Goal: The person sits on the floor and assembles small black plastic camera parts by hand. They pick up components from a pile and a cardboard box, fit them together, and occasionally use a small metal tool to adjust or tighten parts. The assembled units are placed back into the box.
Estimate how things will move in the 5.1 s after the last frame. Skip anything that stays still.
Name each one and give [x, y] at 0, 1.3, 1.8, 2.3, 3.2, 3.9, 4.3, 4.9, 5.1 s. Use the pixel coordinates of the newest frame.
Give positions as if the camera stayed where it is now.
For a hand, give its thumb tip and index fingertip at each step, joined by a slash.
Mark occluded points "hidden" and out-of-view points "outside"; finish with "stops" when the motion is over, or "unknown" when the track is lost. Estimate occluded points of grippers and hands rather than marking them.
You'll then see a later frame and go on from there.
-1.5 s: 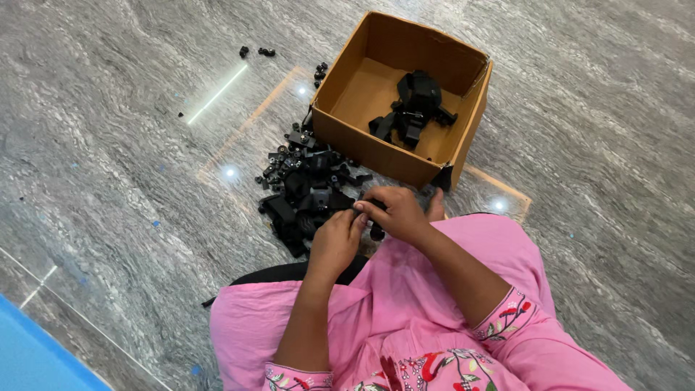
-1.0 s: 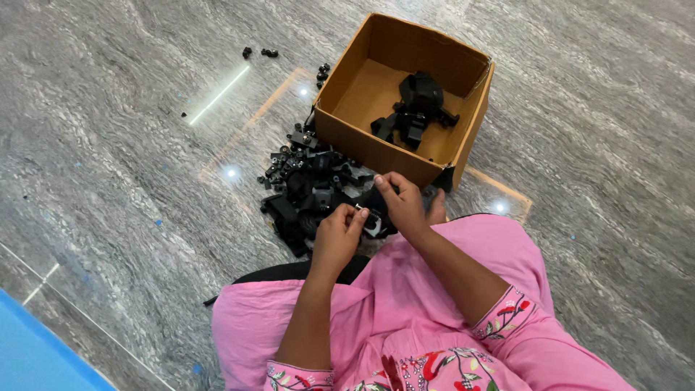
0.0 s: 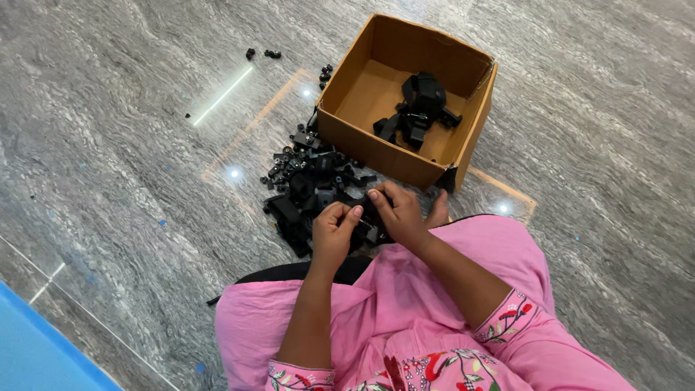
black strap mount with thumbscrew: [367, 217] [359, 218] [358, 219] [363, 217] [370, 200] [362, 224] [356, 222] [355, 219] [358, 215]
left hand: [359, 208]/[350, 222] [355, 207]/[350, 214] [350, 203]/[344, 211] [352, 201]/[347, 206] [366, 207]/[359, 192] [358, 211]/[357, 186] [357, 209]/[353, 184] [363, 214]/[354, 188] [364, 212]/[356, 189]
right hand: [372, 192]/[376, 195] [363, 208]/[371, 204] [365, 209]/[371, 202] [374, 195]/[376, 194] [395, 177]/[391, 172] [365, 199]/[366, 195] [365, 202]/[366, 198] [368, 203]/[376, 209] [370, 197]/[375, 210]

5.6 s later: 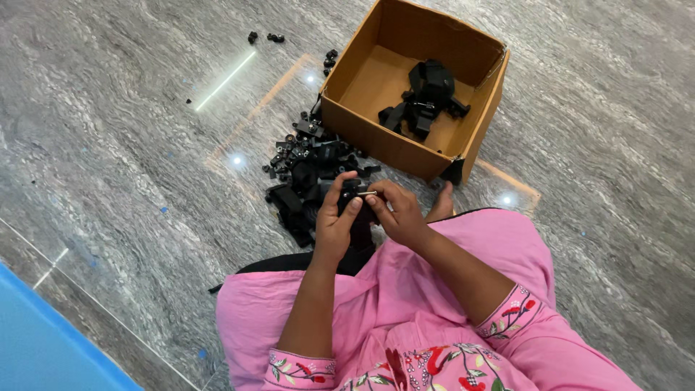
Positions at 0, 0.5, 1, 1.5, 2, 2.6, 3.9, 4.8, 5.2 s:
black strap mount with thumbscrew: [358, 209] [357, 209] [347, 204] [277, 196] [288, 200] [283, 199] [299, 200] [307, 204] [315, 208]
pile of black straps and plastic parts: [309, 172] [309, 172] [309, 172] [328, 173] [320, 174] [323, 166] stops
left hand: [360, 199]/[353, 174] [349, 191]/[353, 183] [340, 186]/[328, 173] [262, 186]/[241, 172] [267, 184]/[262, 175] [259, 182]/[257, 172] [282, 180]/[272, 166] [295, 183]/[287, 169] [309, 186]/[304, 172]
right hand: [369, 197]/[371, 191] [362, 192]/[367, 189] [365, 177]/[359, 184] [352, 235]/[329, 209] [364, 194]/[354, 181] [376, 172]/[366, 159] [382, 191]/[379, 186] [379, 188]/[390, 177] [389, 161]/[393, 164]

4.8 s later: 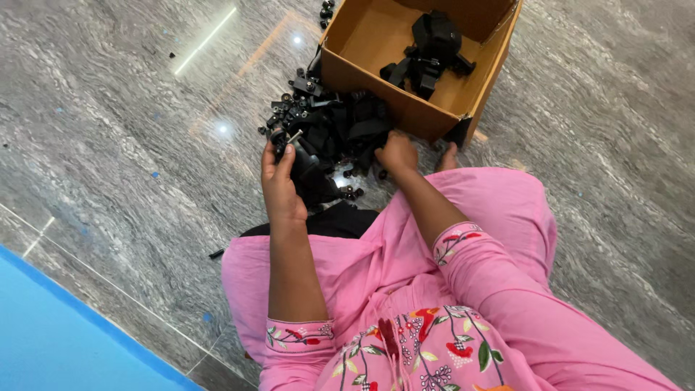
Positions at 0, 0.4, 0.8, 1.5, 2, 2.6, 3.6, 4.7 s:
black strap mount with thumbscrew: [304, 169] [313, 174] [347, 180] [342, 180] [349, 183] [292, 173] [283, 172] [273, 176]
flat black plastic plate: hidden [381, 129] [377, 143] [377, 140] [383, 142] [380, 137] hidden hidden
pile of black straps and plastic parts: [332, 126] [332, 126] [332, 126] [332, 126] [332, 126] [332, 126] [332, 126] [328, 140]
left hand: [290, 146]/[280, 131] [305, 150]/[299, 135] [348, 165]/[346, 146] [345, 167]/[331, 145] [347, 170]/[341, 146] [271, 160]/[256, 138] [277, 165]/[257, 138] [255, 163]/[236, 143]
right hand: [379, 151]/[391, 139] [392, 121]/[396, 124] [386, 149]/[392, 142] [375, 155]/[375, 152] [379, 148]/[394, 115] [387, 138]/[388, 119] [372, 130]/[382, 104] [370, 141]/[362, 124]

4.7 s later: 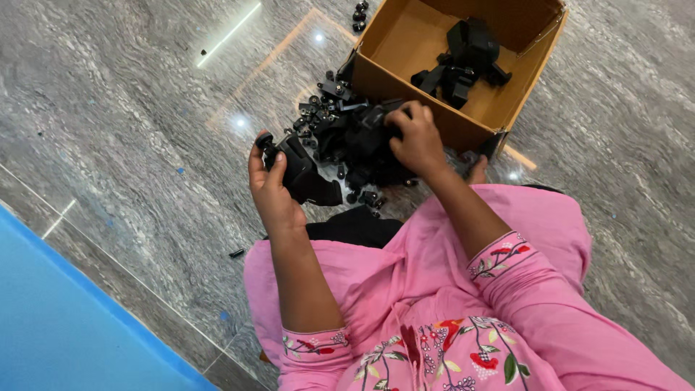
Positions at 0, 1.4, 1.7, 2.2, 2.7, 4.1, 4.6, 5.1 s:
black strap mount with thumbscrew: [298, 169] [278, 176] [287, 176] [295, 181] [294, 182] [369, 190] stops
pile of black straps and plastic parts: [358, 137] [396, 147] stops
left hand: [282, 155]/[264, 134] [256, 170]/[238, 152] [264, 165]/[247, 149] [272, 170]/[257, 151] [272, 169]/[258, 150] [378, 184]/[364, 156] stops
right hand: [394, 141]/[388, 123] [383, 203]/[395, 217] [384, 221]/[388, 227] [360, 227]/[361, 238] [343, 205]/[347, 210] [414, 165]/[402, 159] [404, 175]/[406, 156] [402, 176]/[397, 156]

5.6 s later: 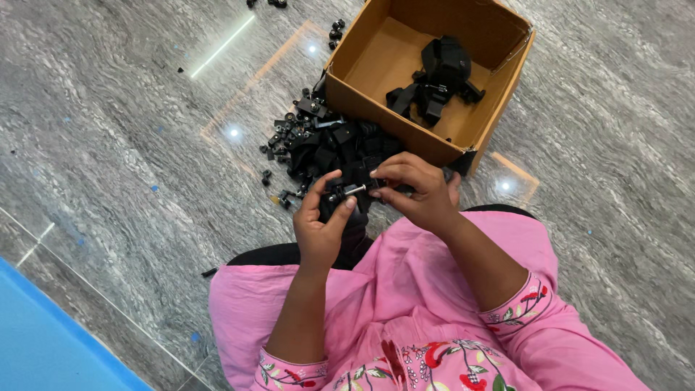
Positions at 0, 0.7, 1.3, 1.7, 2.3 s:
black strap mount with thumbscrew: [345, 206] [313, 201] [285, 199] [288, 195] [312, 196]
small black connector with nut: [378, 184] [387, 152] hidden hidden hidden
left hand: [353, 199]/[338, 174] [286, 180]/[291, 163] [243, 185]/[248, 170] [256, 182]/[261, 166] [289, 176]/[292, 159]
right hand: [377, 194]/[377, 175] [388, 159]/[384, 144] [356, 186]/[357, 184] [346, 219]/[334, 207] [340, 168]/[338, 158]

